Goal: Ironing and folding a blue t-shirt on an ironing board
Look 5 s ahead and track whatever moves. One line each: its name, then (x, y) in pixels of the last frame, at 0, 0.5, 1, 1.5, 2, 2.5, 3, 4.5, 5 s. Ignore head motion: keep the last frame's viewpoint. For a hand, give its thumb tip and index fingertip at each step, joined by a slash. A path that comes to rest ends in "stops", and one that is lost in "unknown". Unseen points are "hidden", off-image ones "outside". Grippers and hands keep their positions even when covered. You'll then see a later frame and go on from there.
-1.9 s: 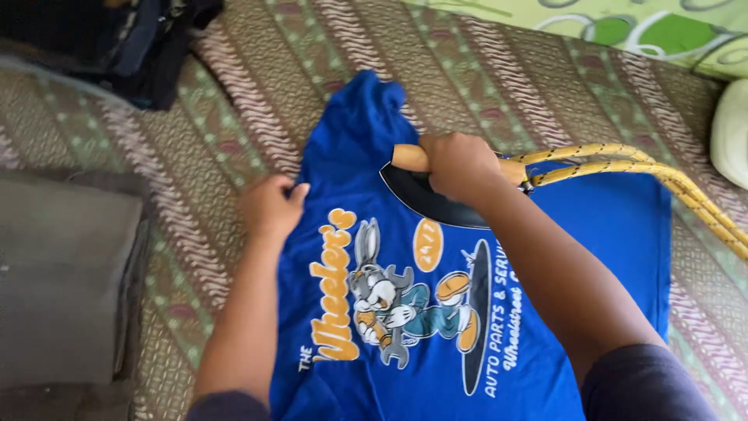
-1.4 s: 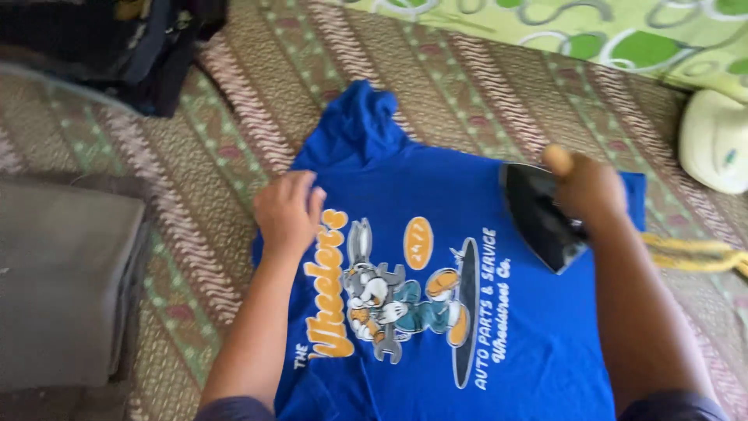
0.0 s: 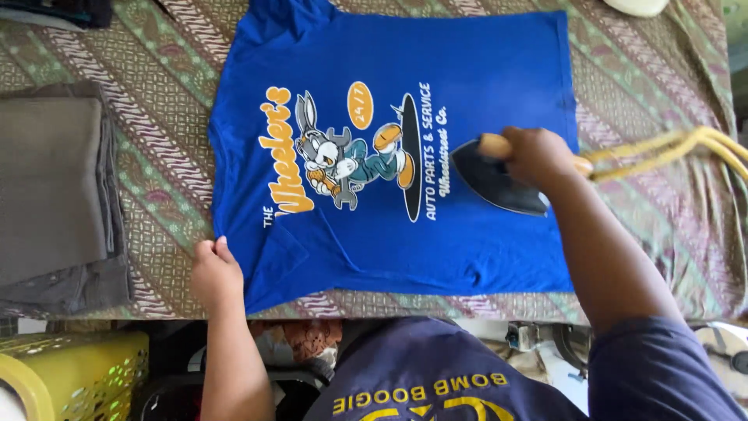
blue printed t-shirt: (394, 152) (389, 161) (386, 169) (398, 172) (406, 176) (404, 171) (403, 170) (412, 163) (395, 150)
black iron with wooden handle: (508, 173) (541, 299) (536, 221) (491, 262) (442, 279) (327, 266) (536, 258) (511, 192) (664, 248)
left hand: (221, 238)/(214, 247) (335, 284)/(337, 241) (310, 351)/(297, 344) (247, 281)/(231, 292) (223, 288)/(221, 290) (229, 240)/(228, 254) (211, 224)/(209, 224) (257, 258)/(235, 246) (254, 294)/(221, 298)
right hand: (513, 159)/(506, 144) (546, 315)/(527, 306) (541, 207)/(541, 185) (488, 260)/(485, 244) (437, 284)/(434, 271) (311, 257)/(310, 246) (550, 250)/(557, 233) (519, 176)/(523, 155) (661, 231)/(697, 199)

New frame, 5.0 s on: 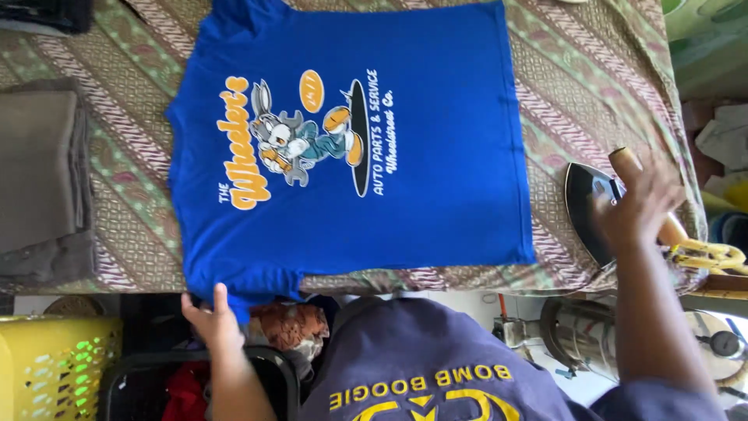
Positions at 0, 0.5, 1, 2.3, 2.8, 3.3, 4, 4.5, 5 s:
blue printed t-shirt: (348, 140) (361, 147) (372, 115) (375, 115) (373, 111) (373, 111) (358, 95) (381, 114) (382, 114)
black iron with wooden handle: (608, 210) (622, 226) stops
left hand: (218, 287)/(187, 293) (164, 327)/(172, 314) (144, 106)/(156, 105) (199, 219)/(193, 210) (282, 207)/(242, 177) (272, 205)/(231, 175) (190, 108)/(235, 137) (241, 142)/(240, 137) (234, 138)/(230, 131)
right hand: (602, 194)/(627, 158) (565, 255)/(557, 249) (548, 126)/(545, 120) (550, 198)/(552, 201) (511, 175)/(544, 155) (298, 157)/(285, 139) (306, 151)/(271, 147) (329, 130)/(319, 124) (329, 130)/(324, 123)

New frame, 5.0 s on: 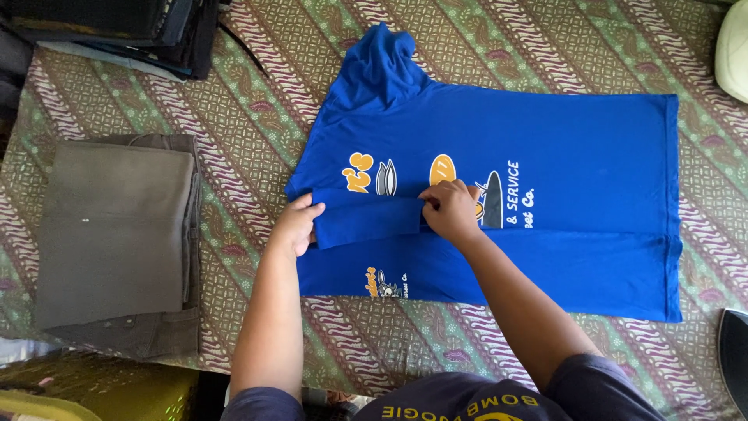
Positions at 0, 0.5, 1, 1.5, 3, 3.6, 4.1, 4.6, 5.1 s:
blue printed t-shirt: (489, 196) (492, 196) (483, 200) (467, 208) (497, 246) (487, 228) (471, 235) stops
black iron with wooden handle: (735, 349) (735, 349) (735, 349) (735, 349) (735, 349) (735, 349) (735, 349) (737, 299) (552, 188)
left hand: (328, 202)/(323, 190) (336, 225)/(317, 183) (349, 210)/(339, 189) (328, 83)/(306, 76) (331, 180)/(321, 179) (308, 206)/(310, 212) (312, 153)/(302, 157) (307, 154)/(298, 159) (296, 153)/(293, 158)
right hand: (427, 205)/(423, 198) (419, 221)/(407, 221) (545, 186)/(536, 168) (655, 103)/(639, 90) (429, 190)/(438, 193) (474, 227)/(480, 226) outside outside (551, 189)/(546, 167)

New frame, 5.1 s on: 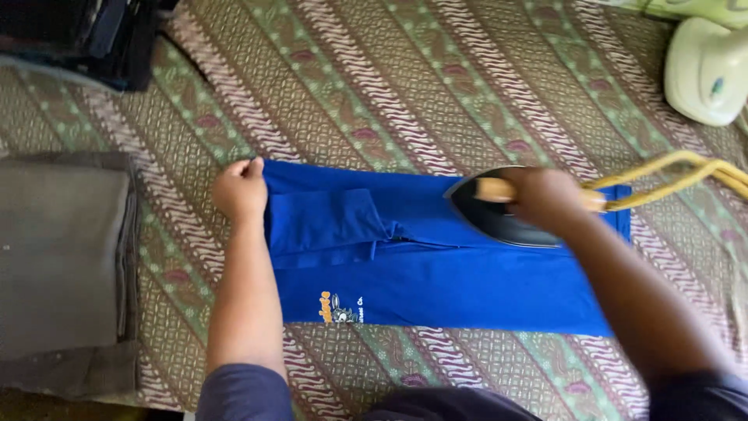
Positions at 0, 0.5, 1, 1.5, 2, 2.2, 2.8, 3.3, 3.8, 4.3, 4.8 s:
blue printed t-shirt: (438, 249) (426, 247) (425, 248) (429, 252) (450, 246) (457, 241) (450, 245) (441, 250) (384, 238) (370, 232) (353, 239)
black iron with wooden handle: (514, 207) (407, 159) (335, 225) (324, 179) (379, 300) (498, 306) (728, 339) (714, 328) stops
left hand: (255, 159)/(252, 164) (327, 236)/(316, 202) (269, 304)/(252, 302) (276, 308)/(262, 303) (267, 306)/(255, 308) (262, 301)/(249, 300) (593, 350)/(592, 341) (645, 338)/(644, 337) (287, 201)/(332, 164) (234, 200)/(265, 176) (447, 329)/(441, 324)
right hand: (514, 210)/(509, 187) (403, 138)/(401, 115) (309, 230)/(301, 218) (290, 154)/(293, 140) (361, 318)/(352, 304) (507, 313)/(505, 289) outside (553, 302)/(572, 273) (372, 252)/(382, 204) (303, 251)/(308, 211) (446, 175)/(452, 191)

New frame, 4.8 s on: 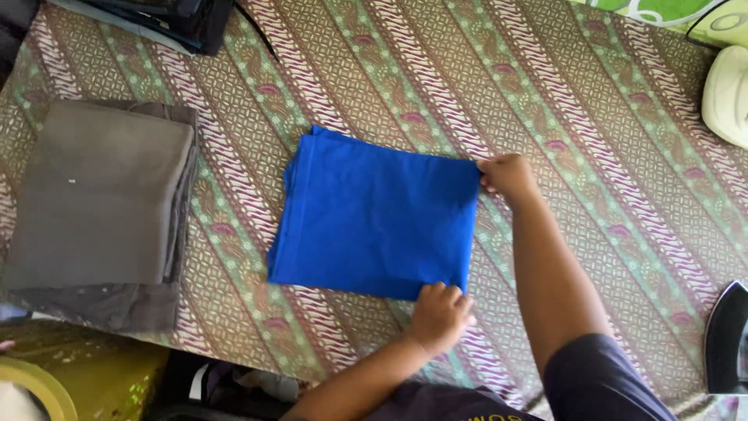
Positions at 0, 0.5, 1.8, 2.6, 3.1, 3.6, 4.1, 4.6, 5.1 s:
blue printed t-shirt: (380, 219) (480, 284) (503, 301) (503, 301) (502, 291) (495, 293) (527, 244) (392, 290) (393, 287)
black iron with wooden handle: (729, 339) (729, 339) (489, 267) (555, 408) (661, 319) (727, 357) (727, 357) (727, 357) (560, 330)
left hand: (471, 313)/(465, 307) (574, 391)/(582, 368) (408, 330)/(393, 310) (406, 324)/(389, 309) (403, 324)/(384, 308) (411, 334)/(398, 320) outside outside/(359, 419) (363, 394)/(358, 409)
right hand: (480, 164)/(485, 180) (629, 259)/(622, 251) (507, 256)/(500, 232) (556, 410)/(553, 393) (642, 276)/(653, 270) (462, 211)/(480, 188) (706, 219)/(731, 211) (634, 309)/(640, 287) (563, 250)/(573, 237)

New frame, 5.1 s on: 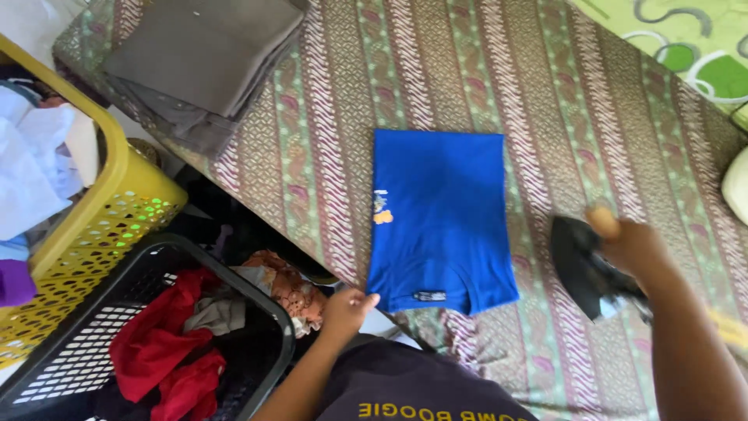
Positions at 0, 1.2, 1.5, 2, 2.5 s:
blue printed t-shirt: (441, 219) (439, 212) (431, 216) (429, 214) (471, 237)
black iron with wooden handle: (596, 263) (469, 301) (499, 257) (579, 320) (579, 320)
left hand: (376, 296)/(365, 308) (373, 284)/(364, 278) (372, 285)/(361, 278) (375, 282)/(362, 279) (375, 289)/(374, 272)
right hand: (601, 249)/(613, 244) (474, 306)/(474, 293) (503, 212)/(516, 205) (488, 280)/(517, 274) (598, 243)/(614, 216)

